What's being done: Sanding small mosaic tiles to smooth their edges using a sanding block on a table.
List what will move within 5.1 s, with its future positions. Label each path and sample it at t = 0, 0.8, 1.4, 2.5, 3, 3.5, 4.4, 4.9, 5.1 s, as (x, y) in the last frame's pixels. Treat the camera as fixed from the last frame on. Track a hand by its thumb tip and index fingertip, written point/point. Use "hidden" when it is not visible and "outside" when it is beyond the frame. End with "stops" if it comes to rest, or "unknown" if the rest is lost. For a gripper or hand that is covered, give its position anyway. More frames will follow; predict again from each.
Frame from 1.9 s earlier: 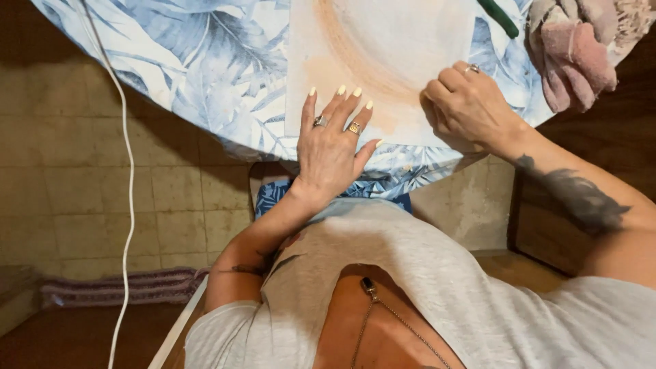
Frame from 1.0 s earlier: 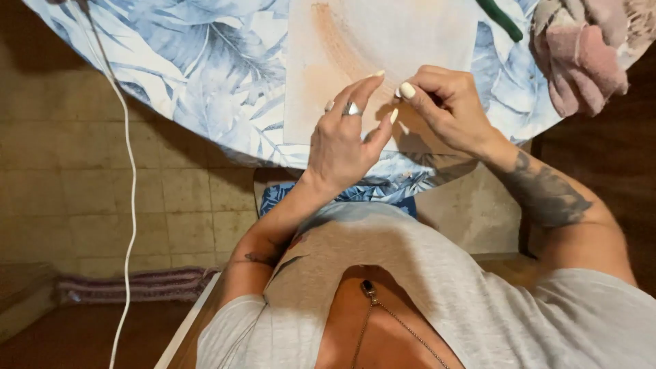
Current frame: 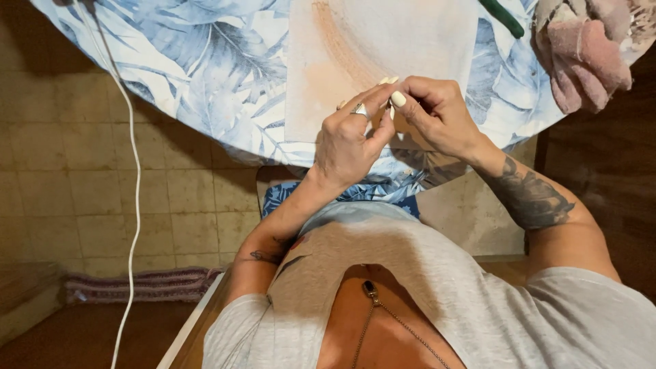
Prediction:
small round white mosaic tile: (391, 103) hidden hidden (399, 91) hidden hidden (393, 99) (397, 101) hidden
left hand: (389, 111)/(396, 87) (371, 139)/(368, 114) (374, 146)/(366, 117) (394, 101)/(398, 82) (388, 124)/(384, 97) (377, 140)/(369, 109) (391, 111)/(395, 89) (393, 114)/(398, 89) (375, 131)/(373, 104)

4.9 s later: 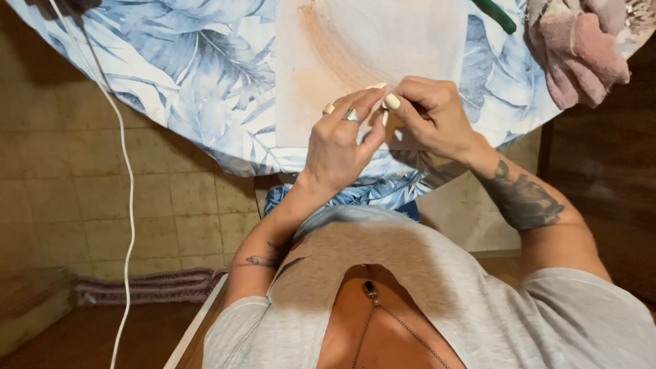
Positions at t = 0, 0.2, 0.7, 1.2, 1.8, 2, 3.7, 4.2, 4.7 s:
small round white mosaic tile: (384, 104) hidden hidden hidden (385, 93) (368, 102) (247, 39) stops
left hand: (380, 117)/(383, 92) (364, 134)/(361, 108) (363, 145)/(353, 115) (360, 150)/(349, 115) (368, 125)/(361, 89) (365, 120)/(367, 88) (235, 53)/(214, 28) (226, 52)/(220, 33) (244, 57)/(230, 27)
right hand: (386, 97)/(394, 115) (406, 94)/(423, 98) (324, 35)/(344, 42) (346, 76)/(361, 84) (390, 89)/(389, 105) (368, 90)/(366, 116) (352, 41)/(344, 42) unknown

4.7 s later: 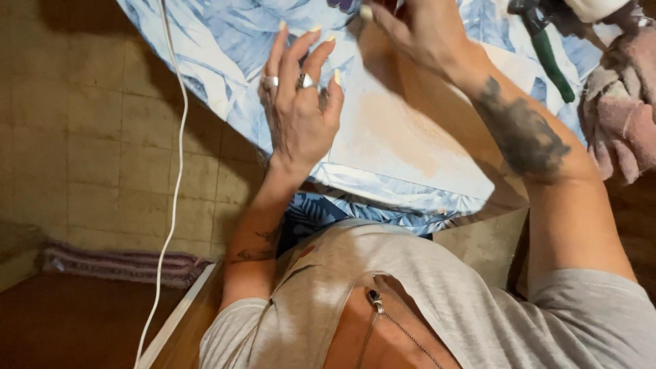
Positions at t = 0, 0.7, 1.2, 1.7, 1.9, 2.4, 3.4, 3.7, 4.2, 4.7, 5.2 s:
small round purple mosaic tile: hidden (450, 137) hidden hidden hidden hidden hidden hidden (466, 155) (462, 163) (456, 161)
left hand: (333, 75)/(332, 45) (441, 141)/(453, 122) (429, 179)/(435, 139) (414, 182)/(422, 152) (421, 190)/(421, 153) (424, 201)/(425, 152) (421, 210)/(422, 151) (420, 211)/(421, 152) (440, 176)/(443, 138) (449, 170)/(466, 152) (443, 179)/(445, 151)

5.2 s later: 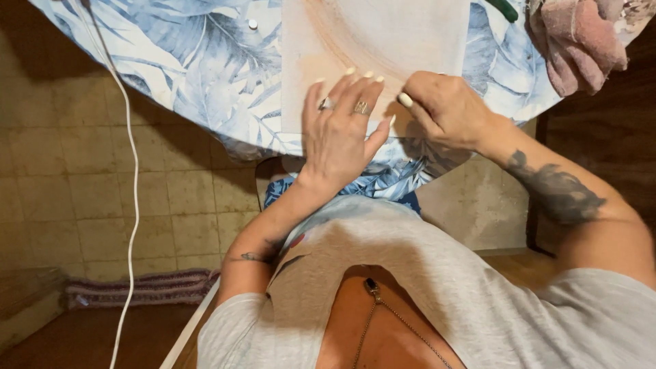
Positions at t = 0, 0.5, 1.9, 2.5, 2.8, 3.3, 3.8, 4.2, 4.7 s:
left hand: (388, 117)/(380, 87) (381, 150)/(368, 100) (385, 166)/(366, 101) (383, 167)/(367, 99) (386, 165)/(366, 97) (383, 165)/(365, 98) (390, 167)/(368, 102) (381, 108)/(395, 63) (388, 102)/(398, 80)
right hand: (404, 99)/(416, 104) (327, 11)/(340, 25) (359, 54)/(368, 50) (411, 88)/(425, 92) (338, 33)/(339, 40) (393, 86)/(404, 93) (436, 95)/(439, 92) (404, 87)/(403, 110) (399, 82)/(406, 109)

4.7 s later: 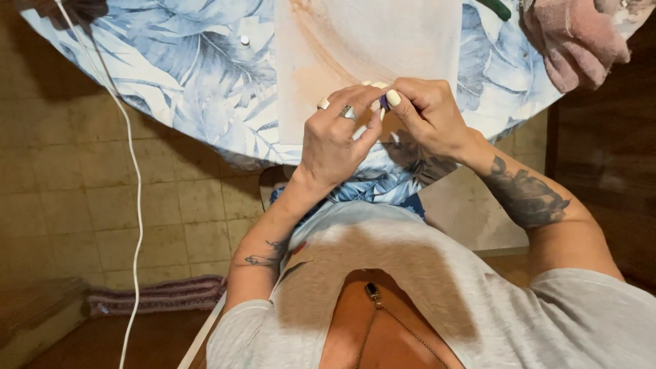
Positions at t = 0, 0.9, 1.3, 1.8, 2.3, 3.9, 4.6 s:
left hand: (378, 112)/(385, 91) (370, 153)/(357, 107) (373, 159)/(357, 107) (378, 165)/(358, 108) (377, 168)/(357, 108) (371, 149)/(359, 108) (378, 161)/(360, 109)
right hand: (386, 92)/(396, 117) (316, 34)/(327, 38) (377, 87)/(387, 88) (415, 101)/(416, 91) (338, 55)/(358, 54) unknown

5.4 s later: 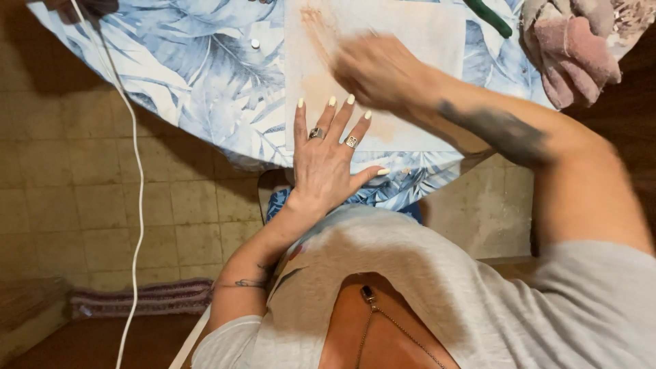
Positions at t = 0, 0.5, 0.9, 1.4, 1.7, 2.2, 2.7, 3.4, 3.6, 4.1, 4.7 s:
left hand: (381, 168)/(367, 117) (385, 174)/(365, 119) (386, 175)/(368, 116) (389, 176)/(369, 117) (388, 175)/(367, 115) (386, 177)/(368, 118) (386, 179)/(368, 119) (385, 181)/(366, 120) stops
right hand: (342, 69)/(351, 71) (410, 107)/(416, 107) (354, 75)/(375, 75) (425, 110)/(427, 105) (411, 105)/(418, 109) (387, 100)/(396, 98) unknown

